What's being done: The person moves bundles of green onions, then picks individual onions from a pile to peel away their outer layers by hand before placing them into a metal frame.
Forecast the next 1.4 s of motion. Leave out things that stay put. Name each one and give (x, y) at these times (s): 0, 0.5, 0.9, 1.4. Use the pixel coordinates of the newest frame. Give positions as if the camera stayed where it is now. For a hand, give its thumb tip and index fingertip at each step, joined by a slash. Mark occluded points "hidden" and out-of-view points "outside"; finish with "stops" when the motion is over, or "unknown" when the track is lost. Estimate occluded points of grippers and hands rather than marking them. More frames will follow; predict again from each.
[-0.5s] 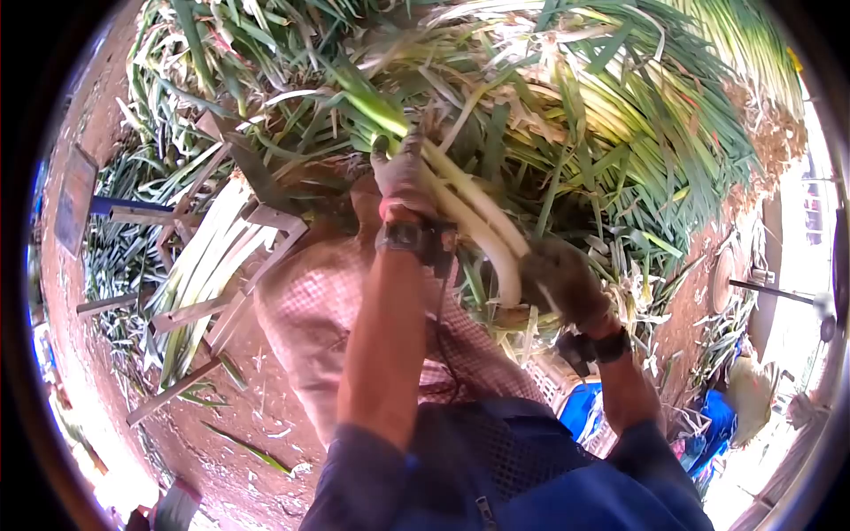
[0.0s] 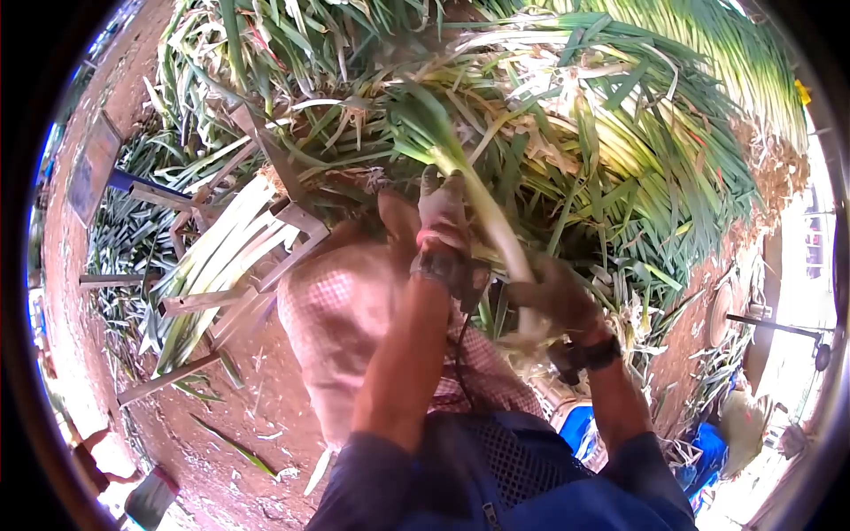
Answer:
small bunch of peeled green onions: (465, 186) (478, 200) (109, 222) (178, 242)
left hand: (458, 175)/(451, 166) (407, 140)/(438, 130) unknown
right hand: (508, 294)/(516, 279) (572, 398)/(582, 347) (359, 222)/(326, 159) (246, 170)/(244, 169)

